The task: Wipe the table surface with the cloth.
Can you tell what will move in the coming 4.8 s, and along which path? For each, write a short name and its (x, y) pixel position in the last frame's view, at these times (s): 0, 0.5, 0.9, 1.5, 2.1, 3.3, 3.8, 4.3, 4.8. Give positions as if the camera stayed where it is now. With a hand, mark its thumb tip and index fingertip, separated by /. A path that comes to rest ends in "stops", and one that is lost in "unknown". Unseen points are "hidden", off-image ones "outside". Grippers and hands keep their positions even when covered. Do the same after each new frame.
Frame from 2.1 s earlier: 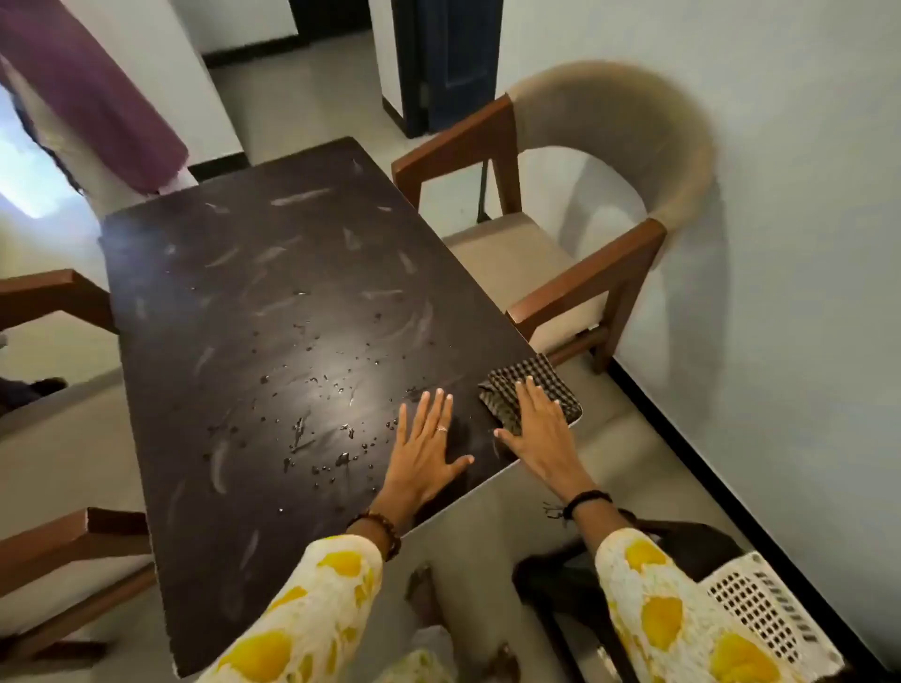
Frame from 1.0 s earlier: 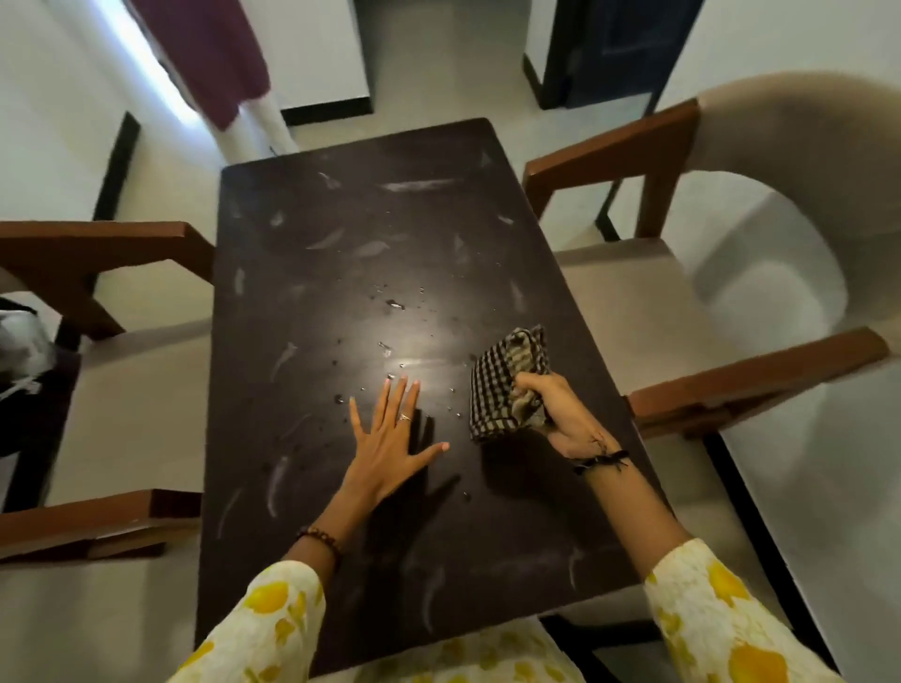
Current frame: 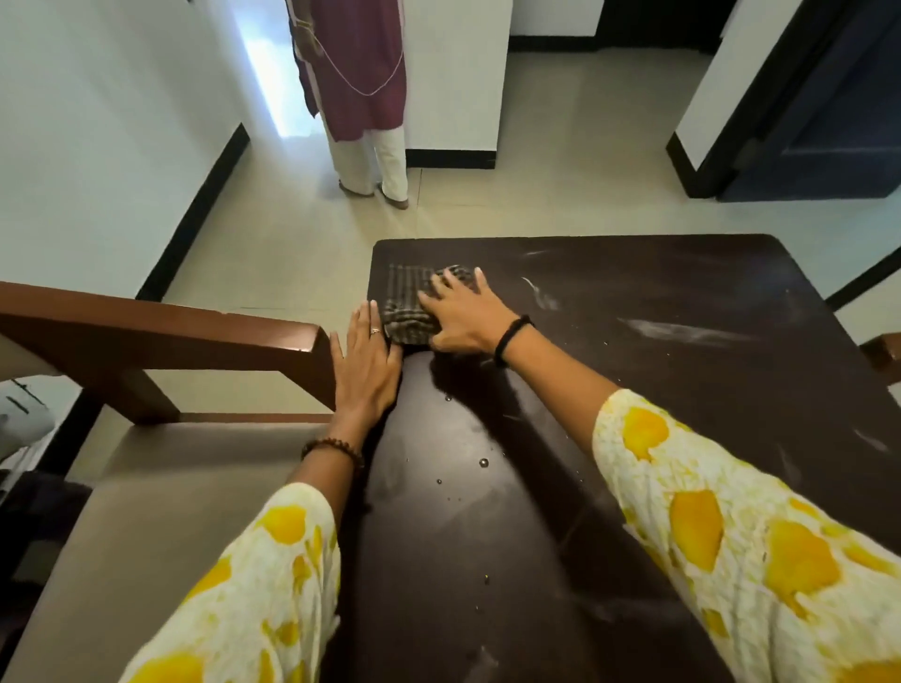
dark checkered cloth: (424, 301) (404, 255) (413, 281) (480, 260) (456, 274) (634, 275) (670, 294) (608, 292) (724, 286)
left hand: (390, 333)/(372, 301) (386, 330)/(363, 295) (387, 331)/(362, 292) (426, 336)/(411, 289) (441, 348)/(408, 297) (442, 345)/(401, 292) (486, 341)/(459, 297) (622, 356)/(563, 312) (618, 357)/(565, 310)
right hand: (427, 330)/(420, 280) (379, 267)/(389, 232) (393, 303)/(396, 262) (459, 275)/(468, 236) (426, 285)/(434, 248) (595, 275)/(619, 245) (635, 306)/(645, 269) (573, 304)/(580, 266) (686, 291)/(703, 258)

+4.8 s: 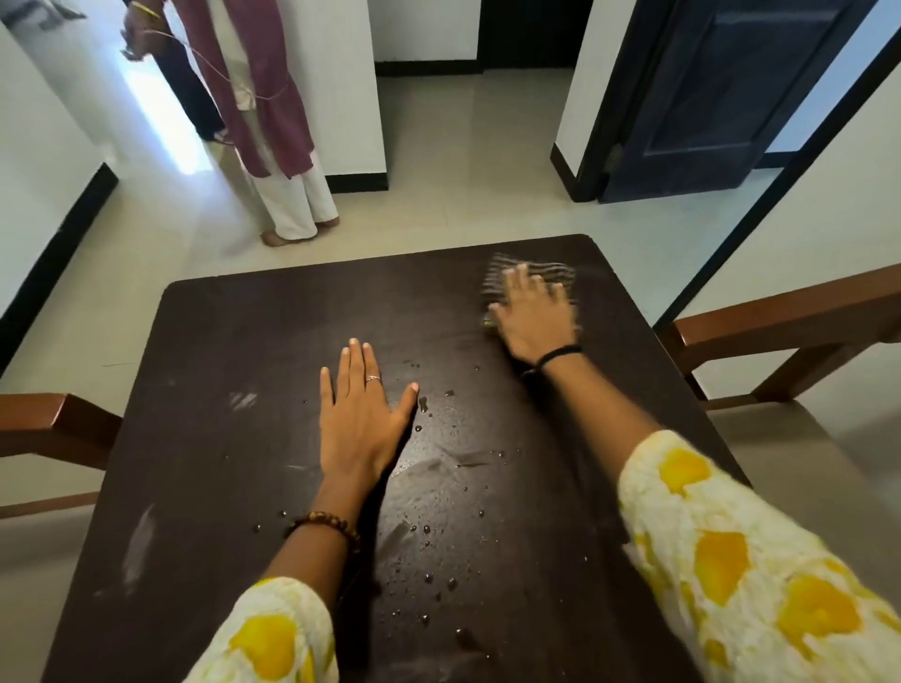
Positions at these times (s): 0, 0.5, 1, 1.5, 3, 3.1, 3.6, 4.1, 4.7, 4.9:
dark checkered cloth: (529, 292) (577, 282) (493, 283) (499, 290) (567, 289) (572, 265) (618, 338) (638, 357) (483, 385) (615, 370)
left hand: (413, 382)/(361, 338) (418, 383)/(367, 335) (483, 366)/(434, 332) (486, 369)/(433, 333) (483, 365)/(434, 330) (484, 366)/(433, 332) (486, 367)/(444, 329) (392, 475)/(346, 429) (385, 479)/(339, 429) (385, 478)/(339, 430)
right hand: (495, 301)/(512, 266) (550, 290)/(558, 257) (456, 295)/(458, 256) (457, 301)/(458, 263) (529, 291)/(530, 259) (538, 267)/(542, 240) (580, 341)/(583, 304) (603, 358)/(602, 321) (445, 401)/(441, 357) (577, 375)/(575, 336)

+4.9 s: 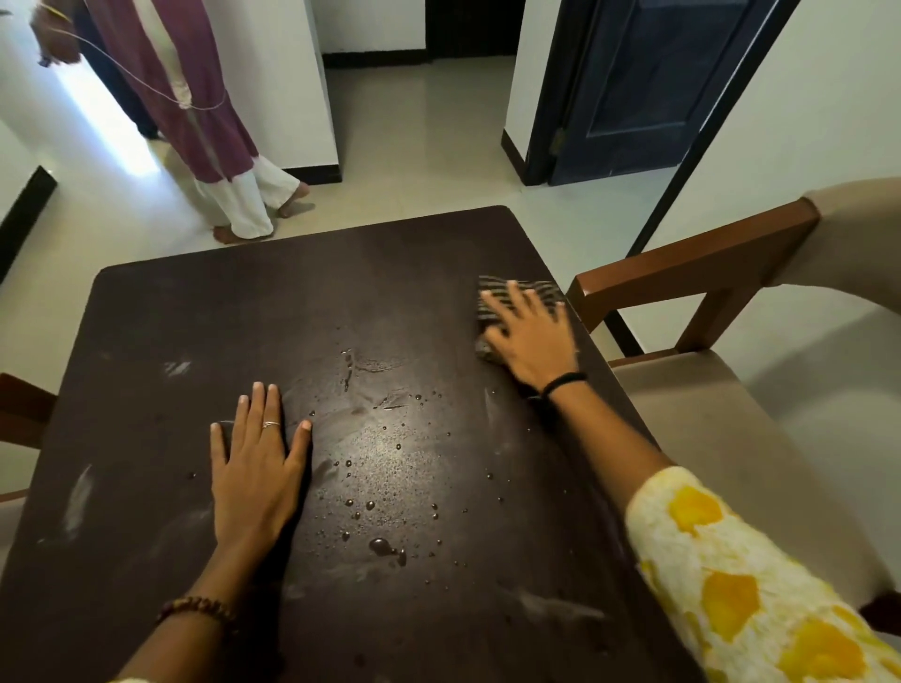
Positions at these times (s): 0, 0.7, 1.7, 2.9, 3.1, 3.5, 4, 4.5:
dark checkered cloth: (521, 318) (424, 344) (413, 342) (285, 385) (277, 328) (169, 379) (88, 403) (121, 370)
left hand: (308, 420)/(266, 383) (301, 419)/(263, 381) (101, 490)/(70, 453) (104, 485)/(76, 452) (101, 487)/(75, 451) (94, 488)/(49, 449) (67, 482)/(10, 447) (87, 480)/outside
right hand: (488, 325)/(487, 291) (397, 356)/(389, 318) (370, 343)/(379, 308) (248, 409)/(248, 367) (229, 342)/(237, 309) (147, 412)/(138, 380) (74, 448)/(43, 426) (84, 408)/(61, 379)

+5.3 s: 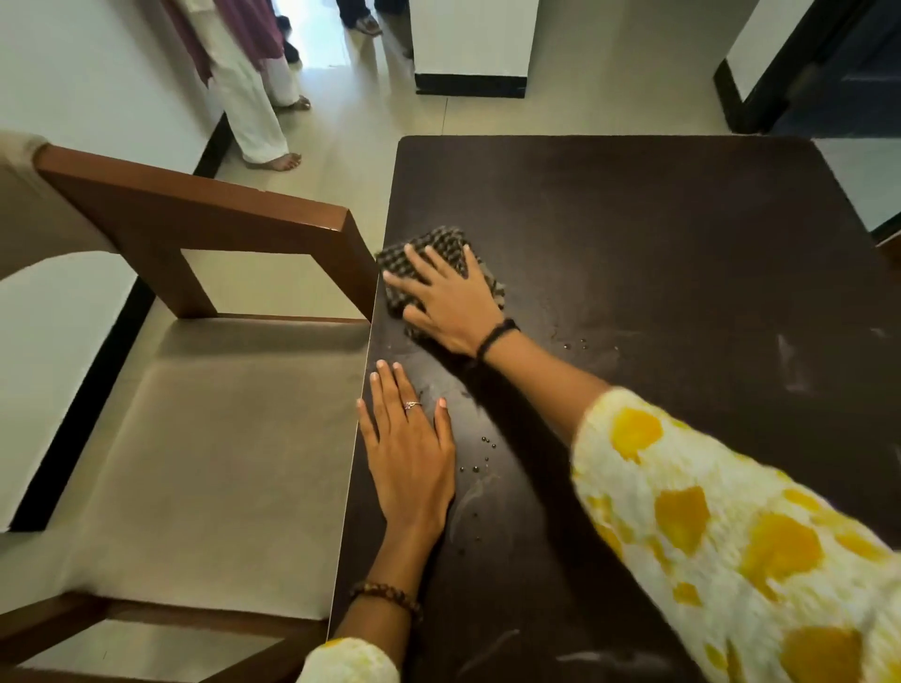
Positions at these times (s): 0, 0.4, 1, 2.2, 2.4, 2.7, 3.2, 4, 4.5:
dark checkered cloth: (438, 279) (486, 258) (483, 279) (799, 319) (860, 323) (700, 346) (859, 366) outside outside
left hand: (440, 399)/(392, 369) (438, 398)/(392, 367) (433, 402)/(388, 369) (661, 462)/(622, 413) (675, 461)/(626, 407) (687, 462)/(638, 403) (744, 494)/(695, 454) (771, 513)/(726, 456) (764, 517)/(726, 458)
right hand: (404, 302)/(389, 269) (442, 265)/(440, 230) (438, 288)/(438, 249) (761, 325)/(753, 289) (807, 327)/(810, 288) (672, 357)/(655, 312) (814, 373)/(802, 335) (872, 366)/(867, 322) outside/(892, 404)

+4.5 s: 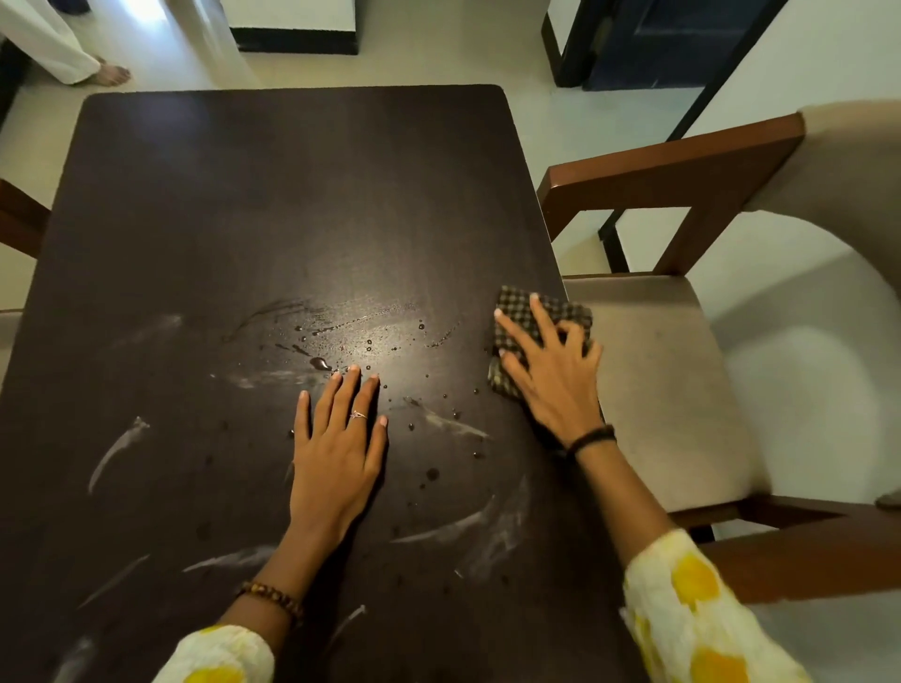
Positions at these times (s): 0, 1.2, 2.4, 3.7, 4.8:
dark checkered cloth: (541, 341) (511, 344) (208, 346) (28, 392) (367, 388)
left hand: (382, 418)/(369, 376) (214, 457)/(196, 408) (141, 459)/(99, 409) (9, 570)/outside (173, 593)/(161, 534)
right hand: (505, 349)/(506, 311) (474, 355)/(479, 314) (161, 362)/(159, 316) outside (322, 413)/(330, 358)

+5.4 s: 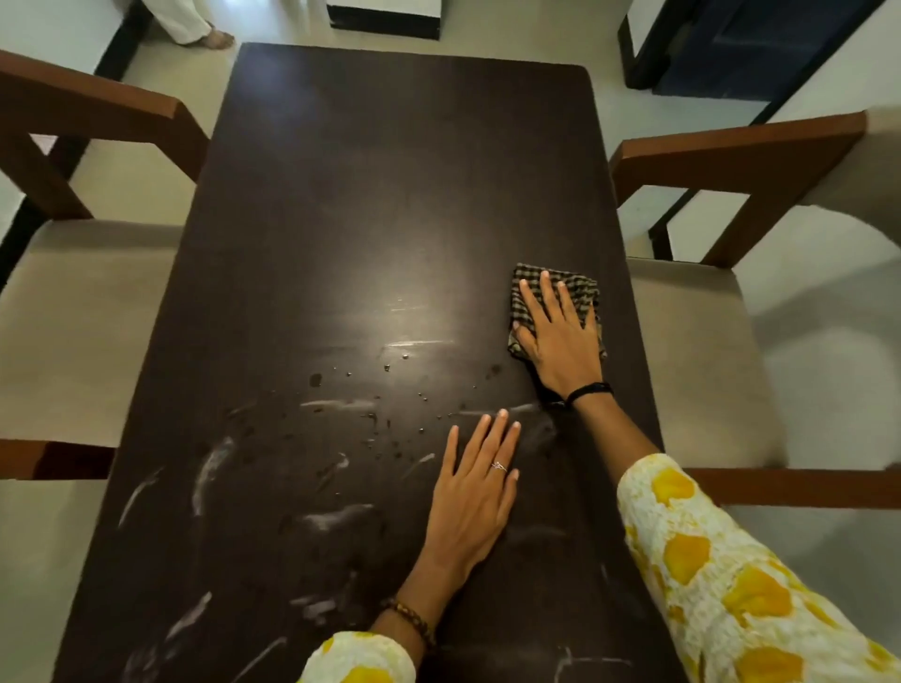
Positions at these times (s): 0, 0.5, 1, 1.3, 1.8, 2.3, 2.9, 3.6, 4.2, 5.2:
dark checkered cloth: (555, 313) (618, 337) (621, 371) (592, 388) (520, 367) (284, 350) (270, 349) (286, 378) (283, 409) (547, 419)
left hand: (512, 472)/(510, 423) (519, 472)/(511, 426) (513, 471)/(504, 424) (385, 486)/(373, 436) (237, 495)/(222, 448) (226, 492)/(199, 444) (147, 532)/(121, 489) (130, 535)/(122, 490) (138, 535)/(122, 489) (393, 560)/(378, 505)
right hand: (519, 324)/(526, 281) (576, 344)/(585, 301) (573, 377)/(590, 338) (545, 394)/(559, 352) (475, 366)/(493, 327) (237, 379)/(245, 338) (218, 366)/(246, 335) (241, 408)/(257, 362) (238, 439)/(247, 390) (505, 432)/(512, 391)

